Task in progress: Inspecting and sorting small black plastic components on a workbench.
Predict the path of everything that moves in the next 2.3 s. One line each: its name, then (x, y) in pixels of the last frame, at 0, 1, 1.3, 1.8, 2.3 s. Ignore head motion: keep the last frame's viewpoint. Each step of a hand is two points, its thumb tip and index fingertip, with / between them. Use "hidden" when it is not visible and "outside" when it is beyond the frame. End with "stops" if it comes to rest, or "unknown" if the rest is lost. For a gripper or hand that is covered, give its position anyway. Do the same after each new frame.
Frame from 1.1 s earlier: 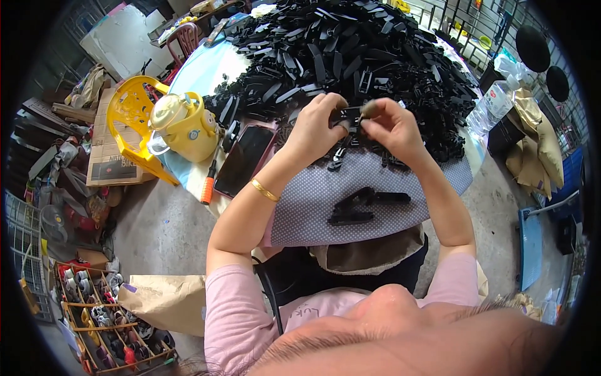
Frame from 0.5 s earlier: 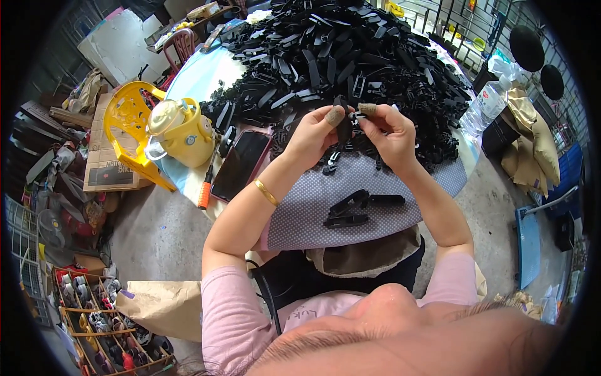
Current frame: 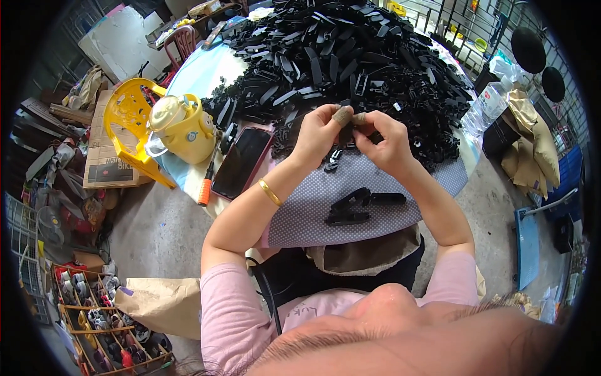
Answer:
long black plastic clip piece: (346, 128) (339, 119) (346, 152) (356, 208) (356, 208)
left hand: (346, 109)/(351, 116) (354, 118)/(345, 121) (378, 186)/(357, 172) (311, 115)/(303, 106) (337, 112)/(350, 114)
right hand: (355, 133)/(355, 122) (360, 139)/(356, 132) (353, 151)/(353, 142) (351, 131)/(346, 118) (363, 117)/(354, 109)

